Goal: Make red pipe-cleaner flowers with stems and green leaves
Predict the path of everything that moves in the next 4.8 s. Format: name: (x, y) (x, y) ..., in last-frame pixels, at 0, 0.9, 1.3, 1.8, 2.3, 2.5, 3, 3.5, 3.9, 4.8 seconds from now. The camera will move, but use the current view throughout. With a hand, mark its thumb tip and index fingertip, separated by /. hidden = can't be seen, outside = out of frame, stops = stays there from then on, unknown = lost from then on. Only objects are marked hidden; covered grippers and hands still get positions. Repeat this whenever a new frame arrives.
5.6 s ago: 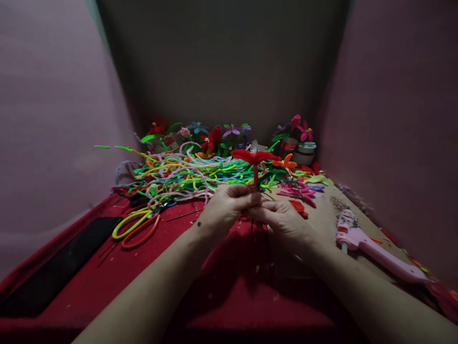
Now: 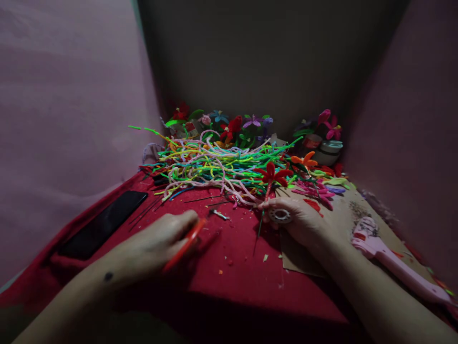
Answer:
red pipe-cleaner flower with stem: (271, 178) (272, 175) (270, 168) (279, 169) (271, 180) (272, 181) (262, 175) stops
scissors with yellow and red handles: (188, 239) (171, 211) stops
tape roll with white perforated core: (281, 215) (279, 215) (280, 212) (281, 210) (282, 207) (280, 208) hidden hidden hidden (291, 203)
left hand: (202, 236)/(190, 243) (264, 215)/(264, 221) (268, 218)/(260, 214) (274, 214)/(267, 210) (261, 198)/(256, 195) (270, 193)/(269, 190) (265, 201)/(267, 207) (264, 214)/(263, 217) (273, 214)/(265, 218) (272, 197)/(266, 206)
right hand: (272, 207)/(262, 208) (271, 207)/(269, 215) (269, 207)/(264, 210) (273, 202)/(271, 206) (280, 197)/(274, 205) (277, 200)/(270, 207) (274, 199)/(276, 214) (268, 213)/(266, 214) (280, 200)/(277, 203) (287, 190)/(284, 190)

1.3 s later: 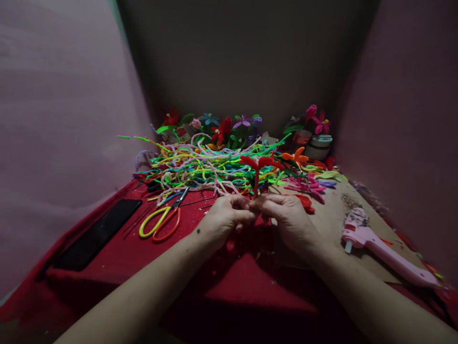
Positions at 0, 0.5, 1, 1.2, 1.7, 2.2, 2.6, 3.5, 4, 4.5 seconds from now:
red pipe-cleaner flower with stem: (258, 167) (265, 168) (259, 179) (259, 179) (250, 175) (250, 175) (250, 175) (250, 175) (250, 175) (258, 149)
tape roll with white perforated core: (269, 210) (270, 207) (271, 204) (269, 206) hidden hidden hidden (278, 200) hidden hidden
left hand: (257, 217)/(249, 213) (263, 212)/(256, 209) (251, 197)/(246, 194) (257, 192)/(257, 189) (253, 200)/(256, 205) (252, 213)/(252, 216) (261, 212)/(253, 216) (260, 196)/(254, 205) (246, 209)/(240, 215) (264, 191)/(257, 200)
right hand: (257, 205)/(252, 209) (260, 200)/(258, 205) (267, 195)/(261, 203) (264, 198)/(258, 205) (261, 197)/(264, 212) (256, 211)/(254, 212) (267, 197)/(264, 201) (273, 188)/(270, 188) (269, 233)/(272, 223) (250, 203)/(245, 204)

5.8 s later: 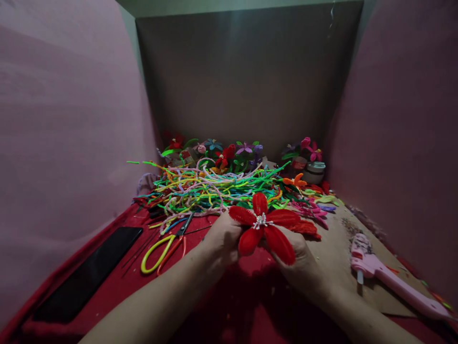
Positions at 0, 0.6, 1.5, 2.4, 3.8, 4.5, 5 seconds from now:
red pipe-cleaner flower with stem: (260, 224) (274, 200) (318, 174) (306, 182) stops
orange pipe-cleaner flower with green leaves: (296, 183) (296, 183) (296, 183) (311, 167) (285, 178) (283, 179) (331, 161)
left hand: (268, 218)/(260, 227) (253, 217)/(260, 209) (254, 227)/(257, 237) (256, 233)/(260, 237) (284, 201)/(292, 200) (279, 205)/(286, 198) (263, 205)/(269, 207)
right hand: (262, 244)/(255, 251) (265, 241)/(263, 245) (319, 197)/(324, 201) (308, 184)/(307, 184) (285, 202)/(290, 208) (282, 204)/(285, 210) (325, 178)/(328, 184)

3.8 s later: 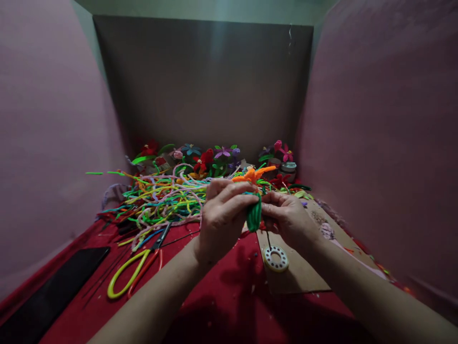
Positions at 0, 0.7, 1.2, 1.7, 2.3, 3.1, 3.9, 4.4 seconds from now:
orange pipe-cleaner flower with green leaves: (254, 181) (254, 181) (298, 162) (298, 172) stops
left hand: (255, 202)/(260, 201) (251, 207)/(256, 200) (239, 208)/(244, 209) (250, 231)/(256, 235) (251, 234)/(254, 240) (241, 230)/(240, 233) stops
right hand: (257, 204)/(262, 208) (254, 205)/(258, 211) (293, 178)/(297, 183) (299, 183)/(298, 185) (297, 187)/(295, 187) (275, 223)/(272, 226) (278, 222)/(274, 227) (277, 220)/(276, 226)

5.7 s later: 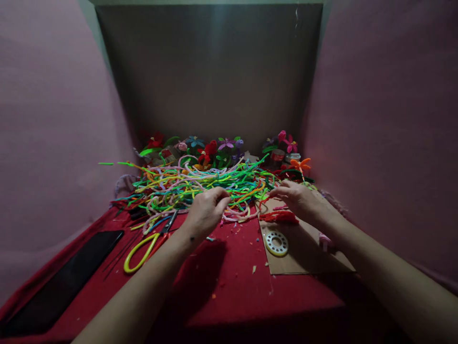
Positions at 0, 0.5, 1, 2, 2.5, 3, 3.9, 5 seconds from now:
red pipe-cleaner petal: hidden (266, 204) (266, 208) (251, 198) (231, 189) (236, 193) stops
pink hot glue gun: (329, 243) (329, 243) (329, 243) (349, 205) (279, 195) (281, 198) (279, 203) (278, 203)
left hand: (230, 198)/(231, 202) (266, 213)/(260, 224) (267, 219)/(259, 230) (255, 205)/(253, 214) (235, 197)/(230, 205) (241, 203)/(236, 211) stops
right hand: (278, 196)/(271, 199) (274, 197)/(268, 208) (267, 206)/(266, 215) (329, 219)/(323, 214) (269, 204)/(266, 214) (270, 208)/(268, 218) (265, 212)/(260, 210) (264, 213)/(258, 214)

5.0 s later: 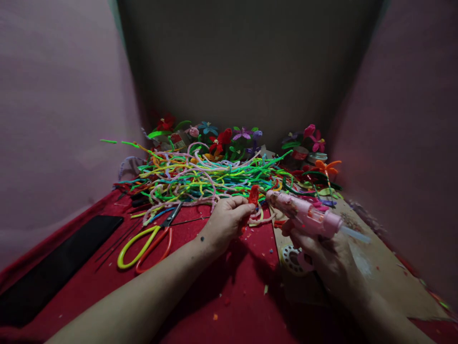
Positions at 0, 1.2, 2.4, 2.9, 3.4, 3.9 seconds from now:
pink hot glue gun: (309, 215) (309, 219) (308, 223) stops
right hand: (292, 227)/(282, 225) (291, 229)/(280, 208) (290, 234)/(277, 206) (291, 233)/(282, 203) (289, 235)/(278, 205) (291, 236)/(283, 204)

